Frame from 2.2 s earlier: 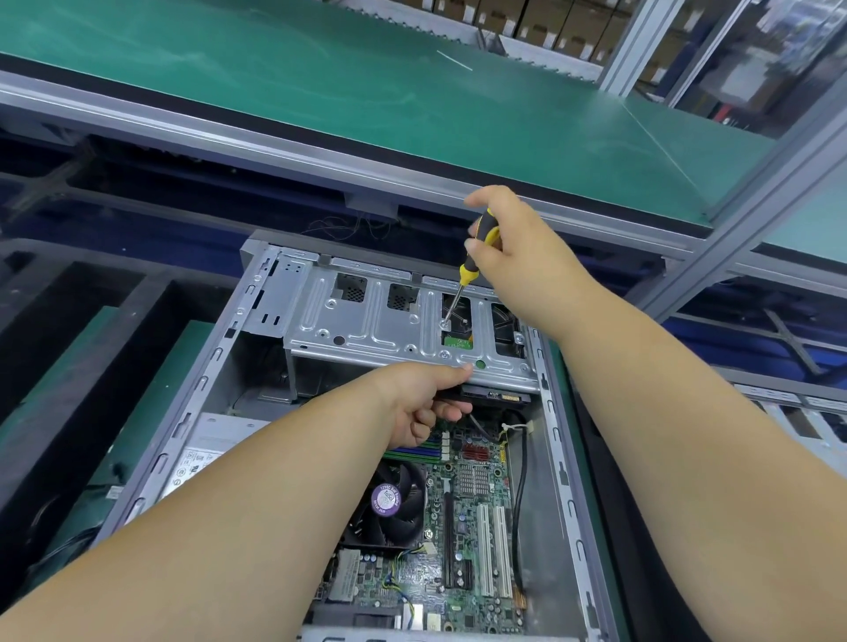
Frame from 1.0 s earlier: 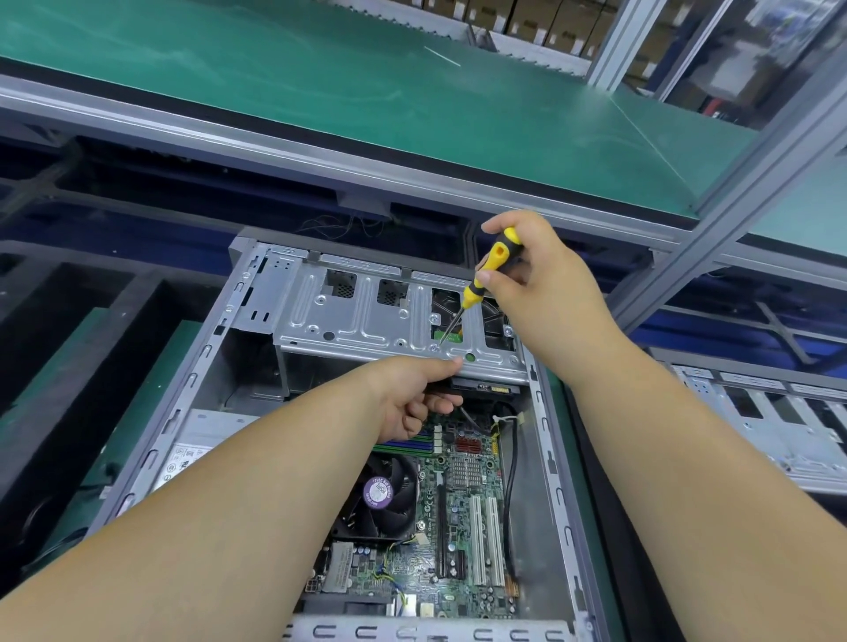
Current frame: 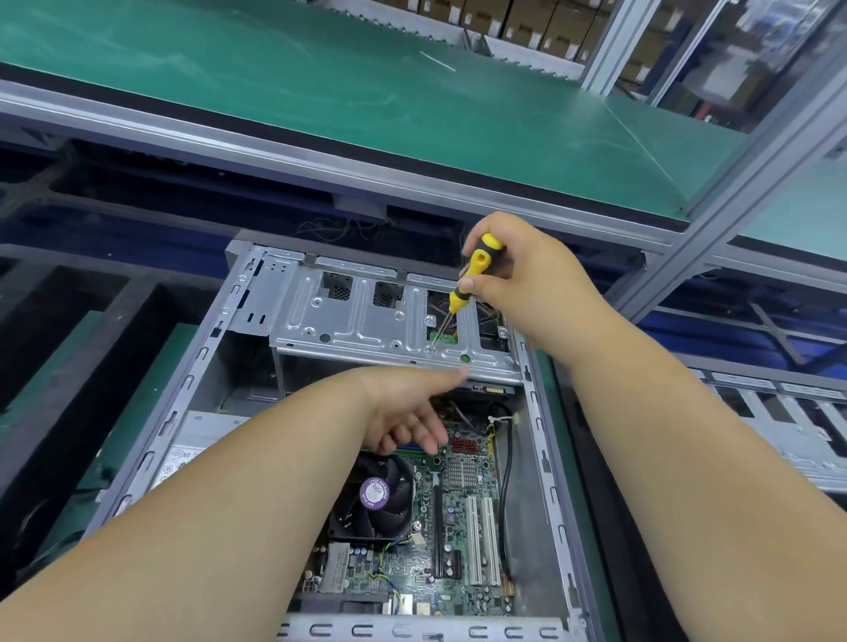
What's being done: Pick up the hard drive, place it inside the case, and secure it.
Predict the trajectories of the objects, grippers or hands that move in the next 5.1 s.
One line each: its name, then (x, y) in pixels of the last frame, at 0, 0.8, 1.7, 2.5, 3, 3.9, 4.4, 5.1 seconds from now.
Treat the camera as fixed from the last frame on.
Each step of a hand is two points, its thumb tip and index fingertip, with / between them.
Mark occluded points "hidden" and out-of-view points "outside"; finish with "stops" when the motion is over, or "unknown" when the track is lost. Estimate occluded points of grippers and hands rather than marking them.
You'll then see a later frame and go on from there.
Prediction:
yellow and black screwdriver: (461, 295) (547, 283) (543, 283) (574, 331) (587, 337) (590, 319) (566, 319) (551, 316)
small silver screw: hidden hidden hidden (469, 337) (470, 340) (510, 349) (520, 361) (513, 360)
left hand: (466, 374)/(443, 441) (463, 379)/(449, 441) (440, 431)/(466, 443) (450, 334)/(459, 342) (466, 332)/(476, 337) (470, 332)/(490, 365) (471, 381)/(458, 416) (467, 366)/(457, 402)
right hand: (463, 280)/(468, 256) (555, 265)/(560, 243) (537, 256)/(568, 254) (605, 312)/(623, 322) (620, 321)/(638, 326) (609, 309)/(636, 281) (573, 306)/(590, 275) (549, 290)/(578, 287)

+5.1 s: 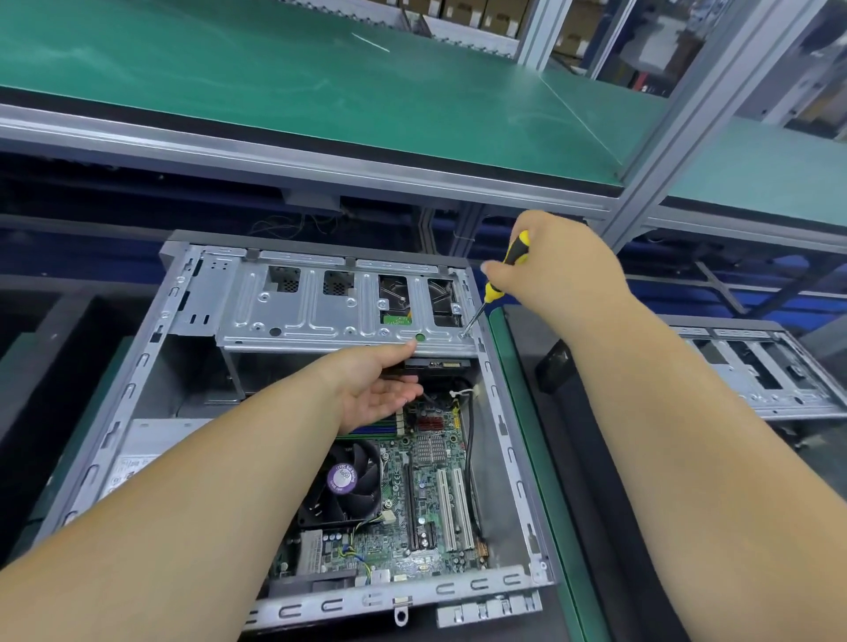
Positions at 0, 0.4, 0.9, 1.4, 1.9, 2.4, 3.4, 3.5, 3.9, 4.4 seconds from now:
yellow and black screwdriver: (495, 286) (497, 281) (497, 285) (496, 282) (498, 280) (496, 284) (494, 284) (493, 284) (490, 286) (557, 303)
left hand: (422, 344)/(417, 381) (421, 344)/(416, 379) (421, 344)/(417, 382) (420, 345)/(416, 384) (419, 345)/(412, 384) (418, 344)/(412, 384) (419, 345)/(413, 385) (419, 345)/(413, 385) (418, 345)/(411, 388) (438, 365)/(423, 411)
right hand: (490, 261)/(517, 255) (498, 223)/(502, 232) (488, 221)/(509, 229) (497, 234)/(504, 215) (507, 236)/(502, 233) (488, 228)/(501, 235) (487, 237)/(493, 241) (497, 250)/(488, 221) (483, 254)/(499, 257) (575, 311)/(585, 321)

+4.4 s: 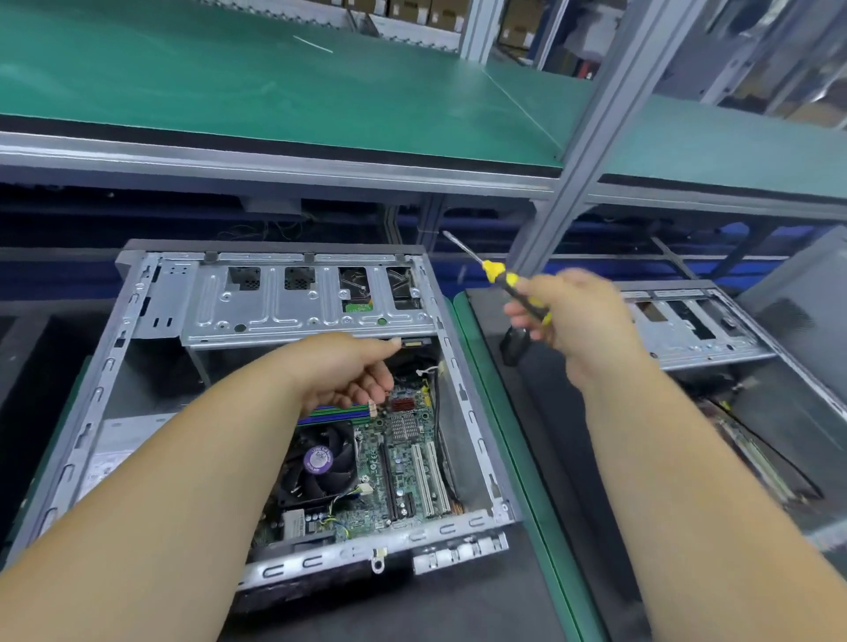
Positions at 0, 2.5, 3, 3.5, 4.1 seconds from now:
yellow and black power cable: hidden (309, 390) (317, 398) (326, 395) hidden
left hand: (399, 342)/(388, 386) (274, 394)/(284, 388) (287, 406)/(290, 405) (319, 399)/(293, 395) (277, 386)/(281, 389)
right hand: (515, 280)/(525, 287) (333, 403)/(317, 391) (342, 403)/(324, 386) (351, 392)/(344, 368) (357, 394)/(349, 377)

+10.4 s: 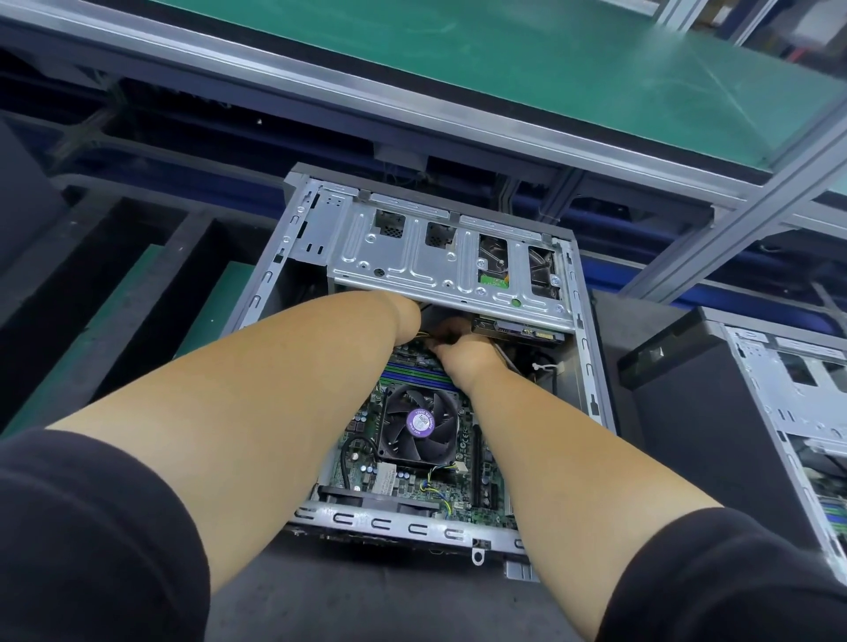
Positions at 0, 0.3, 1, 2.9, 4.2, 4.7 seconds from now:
yellow and black power cable: (425, 336) (426, 340) (430, 344) (455, 342) stops
left hand: (389, 327)/(391, 336) (396, 326)/(392, 333) (445, 343)/(413, 320) (408, 344)/(403, 348) (420, 351)/(457, 333) (415, 349)/(436, 343)
right hand: (425, 337)/(443, 343) (428, 336)/(448, 343) (431, 361)/(452, 343) (490, 362)/(493, 348) (469, 353)/(476, 361) (472, 358)/(476, 356)

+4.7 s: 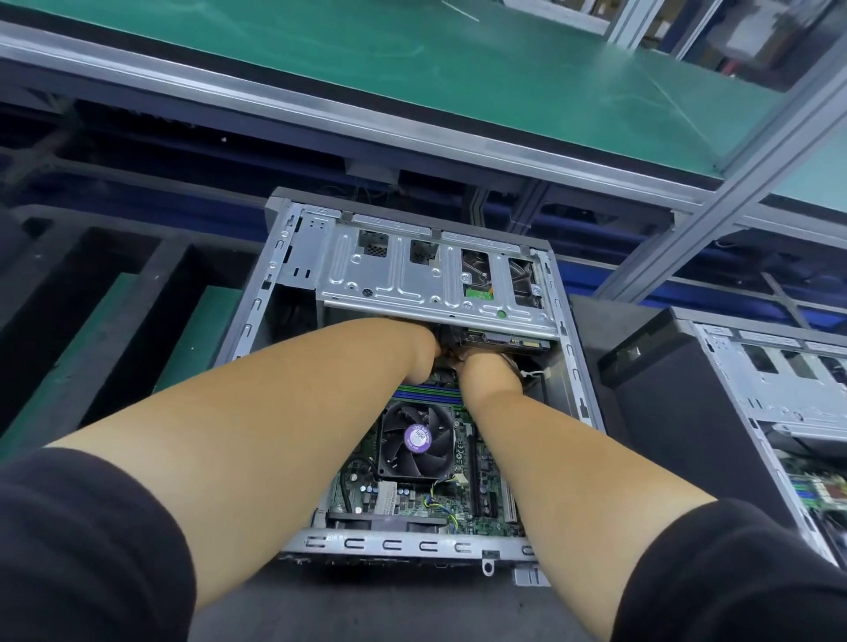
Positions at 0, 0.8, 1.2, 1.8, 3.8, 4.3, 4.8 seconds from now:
multicolored fan cable with white connector: (434, 500) (434, 500) (421, 496) (422, 500) (467, 463) (463, 477) (468, 515)
left hand: (406, 364)/(425, 356) (404, 395)/(416, 399) (410, 405)/(431, 411) (405, 369)/(422, 374) (466, 426)/(461, 429) (451, 435)/(453, 452) (492, 395)/(495, 404)
right hand: (460, 368)/(464, 366) (452, 490)/(433, 474) (441, 472)/(434, 468) (436, 486)/(429, 487) (484, 449)/(480, 430) (493, 468)/(480, 453) (476, 502)/(464, 504)

